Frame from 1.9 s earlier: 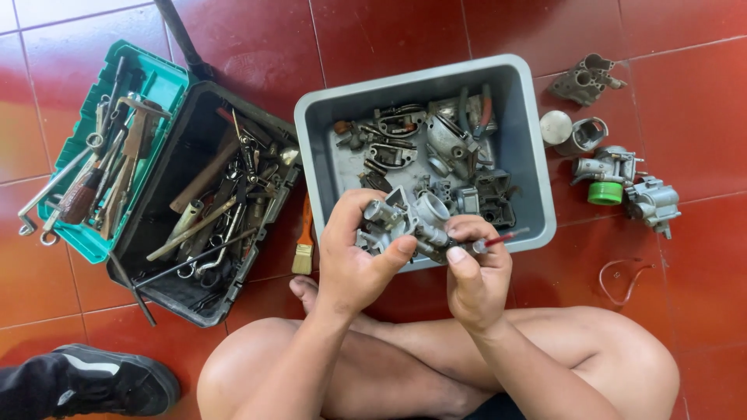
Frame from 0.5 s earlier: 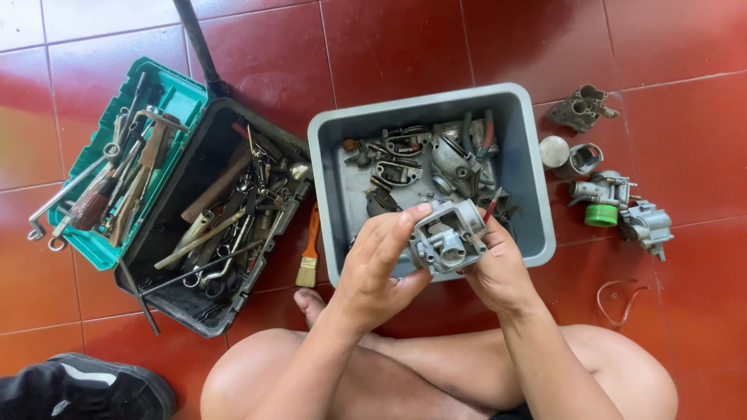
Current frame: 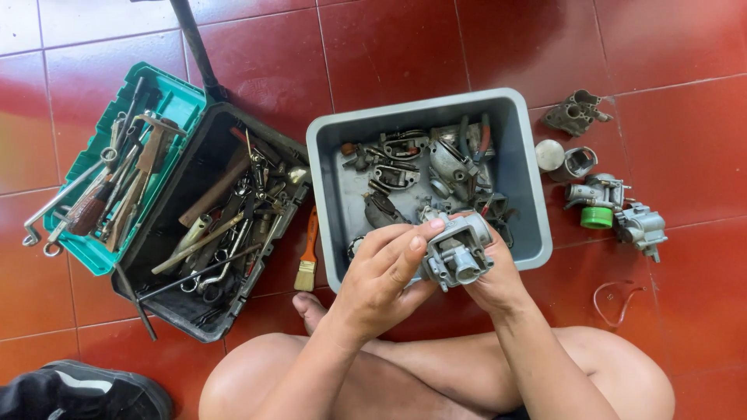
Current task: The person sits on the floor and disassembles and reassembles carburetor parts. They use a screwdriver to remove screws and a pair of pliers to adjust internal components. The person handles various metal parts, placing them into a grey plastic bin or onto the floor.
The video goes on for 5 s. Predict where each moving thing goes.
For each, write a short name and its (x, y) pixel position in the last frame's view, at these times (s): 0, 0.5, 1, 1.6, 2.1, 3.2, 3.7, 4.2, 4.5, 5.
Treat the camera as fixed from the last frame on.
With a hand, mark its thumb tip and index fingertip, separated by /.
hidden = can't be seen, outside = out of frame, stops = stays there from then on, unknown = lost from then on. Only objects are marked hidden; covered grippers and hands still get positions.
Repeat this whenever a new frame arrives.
silver carburetor body: (458, 251) (414, 215) (424, 218) (415, 222) (420, 227) (630, 215) (597, 238) (614, 235) (615, 248) (622, 248)
small red-shafted screwdriver: (480, 219) (474, 227) (486, 218) (455, 214) (473, 211) hidden (622, 225) (647, 224) (652, 232) (578, 228)
carburetor top cover with round pulley and spring: (383, 211) (383, 211) (383, 211) (383, 211) (383, 211) (383, 211) (383, 211) (398, 202) (399, 206) (413, 197)
left hand: (445, 267)/(434, 235) (404, 215)/(394, 191) (421, 225)/(394, 204) (397, 201)/(376, 205) (387, 196)/(410, 210) (410, 211)/(401, 181) (375, 224)/(370, 208) (409, 233)/(394, 179) (397, 231)/(395, 190) (425, 235)/(385, 169)
right hand: (451, 236)/(452, 219) (456, 224)/(449, 235) (458, 217)/(457, 222) (445, 217)/(435, 218) (459, 212)/(447, 220) (601, 218)/(614, 209) (598, 224)/(612, 237) (628, 229)/(647, 231) (636, 232)/(657, 229) (566, 219)/(576, 203)

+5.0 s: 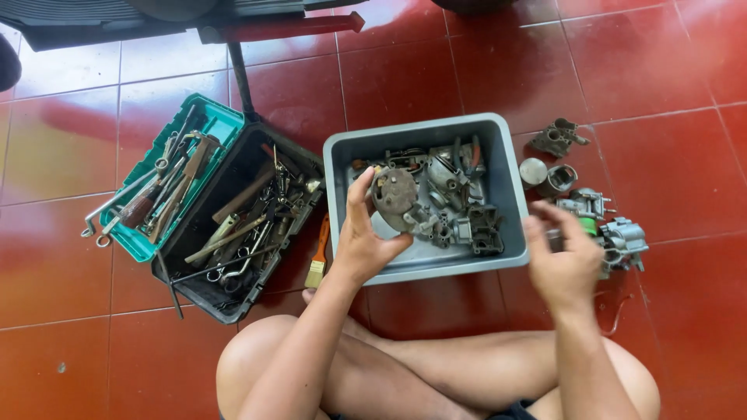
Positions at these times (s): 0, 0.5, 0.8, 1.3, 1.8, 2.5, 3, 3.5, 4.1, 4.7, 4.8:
small red-shafted screwdriver: (550, 234) (454, 221) (468, 214) (461, 213) (454, 212) (454, 224) (458, 224) (468, 215) (465, 229) (465, 214) (463, 213)
carburetor top cover with round pulley and spring: (394, 196) (416, 209) (438, 206) (425, 214) (416, 210) (412, 207) (416, 209) (424, 219) (413, 224) stops
left hand: (406, 231)/(369, 169) (415, 229)/(392, 181) (435, 240)/(405, 187) (434, 245)/(396, 171) (401, 205)/(399, 199) (425, 225)/(399, 186) (407, 218)/(407, 189) (425, 237)/(416, 195) (382, 199)/(410, 240) (422, 248)/(405, 203) (421, 251)/(405, 210)
right hand: (530, 219)/(537, 205) (412, 245)/(426, 207) (467, 216)/(443, 214) (453, 213)/(431, 233) (446, 216)/(435, 200) (429, 235)/(437, 201) (436, 234)/(439, 199) (479, 212)/(448, 215) (428, 239)/(444, 197) (439, 232)/(450, 207) (431, 233)/(444, 205)

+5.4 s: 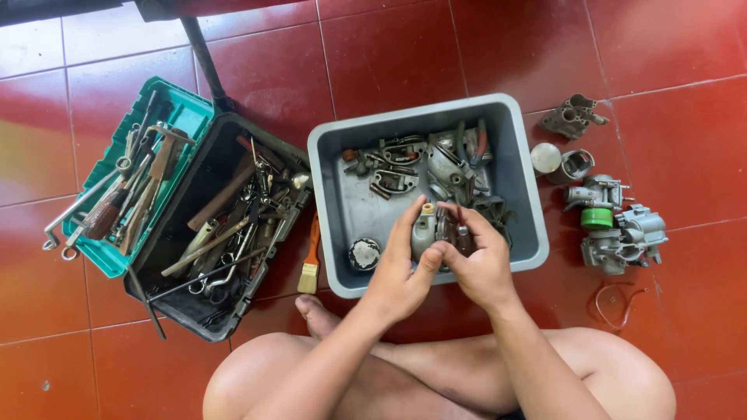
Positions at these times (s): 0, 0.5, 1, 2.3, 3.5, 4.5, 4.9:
small red-shafted screwdriver: (461, 231) (455, 230) (474, 210) hidden (464, 262) (432, 236) (420, 238)
carburetor top cover with round pulley and spring: (431, 231) (433, 224) (403, 224) (422, 241) (392, 212) (394, 213) (359, 219)
left hand: (443, 243)/(426, 194) (420, 214)/(428, 195) (366, 188)/(404, 189) (404, 205)/(421, 226) (344, 196)/(402, 198) (412, 238)/(379, 209) (373, 245)/(349, 206)
right hand: (428, 249)/(439, 208) (427, 237)/(437, 199) (483, 210)/(462, 191) (397, 305)/(438, 207) (427, 253)/(441, 239) (428, 235)/(423, 224) (430, 243)/(428, 222)

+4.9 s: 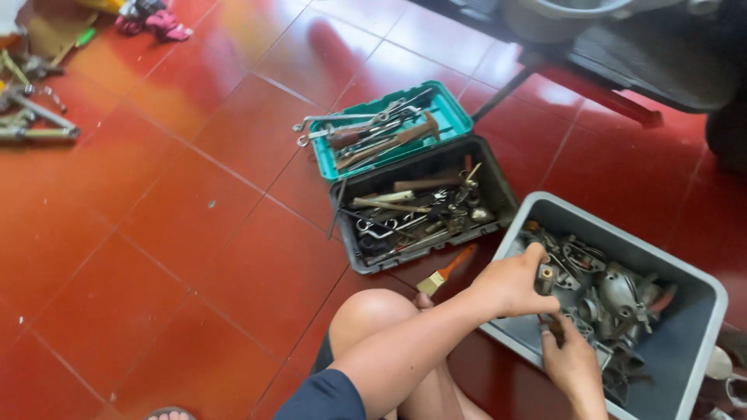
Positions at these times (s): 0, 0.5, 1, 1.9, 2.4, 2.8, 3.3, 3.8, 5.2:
small red-shafted screwdriver: (556, 329) (544, 310) (486, 282) (390, 235) stops
carburetor top cover with round pulley and spring: (546, 278) (499, 223) (489, 199) (486, 192) (479, 181) (478, 185) (397, 188) (385, 182) (348, 223)
long thin wooden stick: (391, 205) (391, 205) (391, 205) (391, 205) (386, 205) (438, 172) (456, 235) (416, 237) (502, 178)
left hand: (549, 306)/(539, 261) (504, 231)/(491, 220) (478, 197)/(489, 197) (481, 191)/(486, 187) (474, 179)/(479, 178) (477, 177)/(474, 176) (370, 169)/(382, 175) (363, 164)/(370, 170) (306, 203)/(335, 194)
right hand: (548, 339)/(554, 320) (547, 305)/(552, 300) (384, 228)/(381, 213) (448, 192)/(459, 202) (405, 216)/(408, 210) (428, 212)/(432, 206) (445, 237)/(450, 232) (434, 232)/(427, 224) (461, 310)/(463, 294)

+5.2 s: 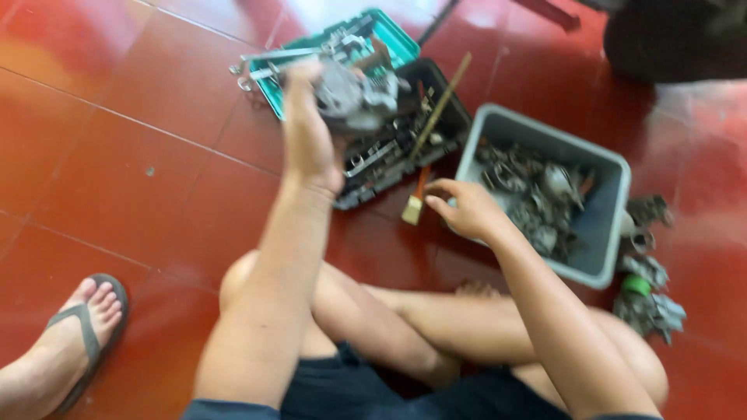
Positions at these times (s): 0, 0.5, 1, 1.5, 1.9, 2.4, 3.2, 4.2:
carburetor top cover with round pulley and spring: (350, 96) (312, 80) (303, 68) (306, 76) (309, 71) (312, 71) (319, 74) (321, 71)
folding metal hex key multi-tool: (434, 111) (434, 111) (434, 111) (434, 111) (434, 111) (432, 103) (430, 84) (405, 58)
left hand: (307, 70)/(332, 66) (281, 59)/(291, 65) (273, 49)/(283, 54) (278, 52)/(286, 61) (283, 49)/(290, 56) (288, 49)/(295, 56) (293, 53)/(302, 59) (297, 48)/(303, 56)
right hand: (433, 203)/(431, 191) (427, 157)/(420, 147) (400, 140)/(400, 134) (407, 162)/(400, 162) (446, 108)/(435, 91) (439, 99)/(443, 88) (452, 80)/(432, 89) (442, 99)/(435, 89)

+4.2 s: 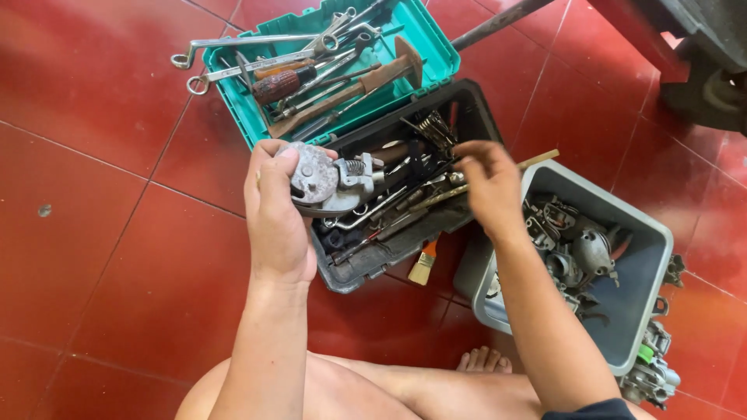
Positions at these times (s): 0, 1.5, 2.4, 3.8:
carburetor top cover with round pulley and spring: (324, 181) (301, 174) (220, 189) (223, 177)
left hand: (287, 147)/(296, 154) (250, 145)/(266, 155) (152, 168)/(171, 174) (167, 168)/(194, 152)
right hand: (468, 162)/(461, 148) (431, 206)/(426, 194) (362, 118)/(355, 102) (348, 35)/(351, 31)

